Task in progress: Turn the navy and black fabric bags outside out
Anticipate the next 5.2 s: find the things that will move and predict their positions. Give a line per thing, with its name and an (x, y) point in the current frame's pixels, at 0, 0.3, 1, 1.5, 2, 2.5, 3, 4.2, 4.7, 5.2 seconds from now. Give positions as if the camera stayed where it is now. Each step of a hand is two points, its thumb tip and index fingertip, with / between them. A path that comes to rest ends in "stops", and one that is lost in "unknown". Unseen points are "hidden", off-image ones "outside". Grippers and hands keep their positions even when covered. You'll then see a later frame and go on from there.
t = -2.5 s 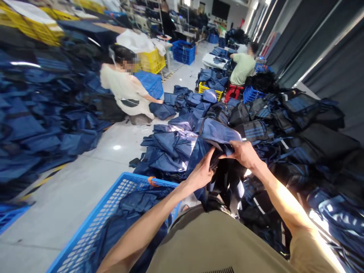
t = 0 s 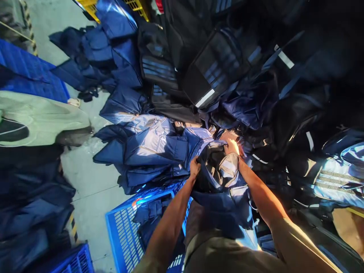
navy and black fabric bag: (219, 178) (222, 187) (221, 178) (213, 180) (210, 183) (218, 186) (196, 193) (217, 164) (225, 166) (238, 170)
right hand: (224, 145)/(223, 144) (226, 141)/(227, 141) (229, 168)/(238, 171) (243, 152)/(250, 150) (236, 158)/(236, 149) (243, 218)/(247, 221) (246, 204)/(250, 212) (227, 147)/(235, 140) (248, 153)/(251, 155) (270, 161)/(273, 162)

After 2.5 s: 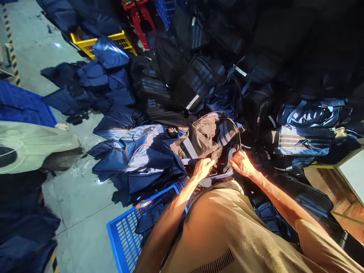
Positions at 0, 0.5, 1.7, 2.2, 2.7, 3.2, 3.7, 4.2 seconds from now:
navy and black fabric bag: (209, 146) (196, 149) (209, 145) (214, 145) (223, 142) (217, 145) (213, 142) (209, 148)
left hand: (217, 162)/(209, 168) (127, 159)/(124, 158) (200, 153)/(201, 141) (198, 157)/(197, 153) (207, 152)/(204, 146) (203, 162)/(194, 144) (196, 153)/(192, 141) (196, 158)/(193, 143)
right hand: (229, 161)/(233, 167) (231, 156)/(235, 163) (214, 133)/(219, 128) (229, 132)/(232, 134) (242, 129)/(245, 132) (231, 132)/(237, 134) (218, 119)/(225, 121) (211, 123)/(213, 123)

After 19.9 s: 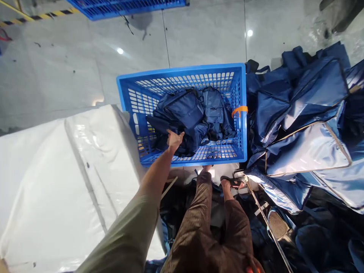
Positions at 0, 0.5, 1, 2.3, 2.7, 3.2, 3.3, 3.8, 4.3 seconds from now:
navy and black fabric bag: (177, 115) (183, 122) hidden hidden outside outside outside outside outside

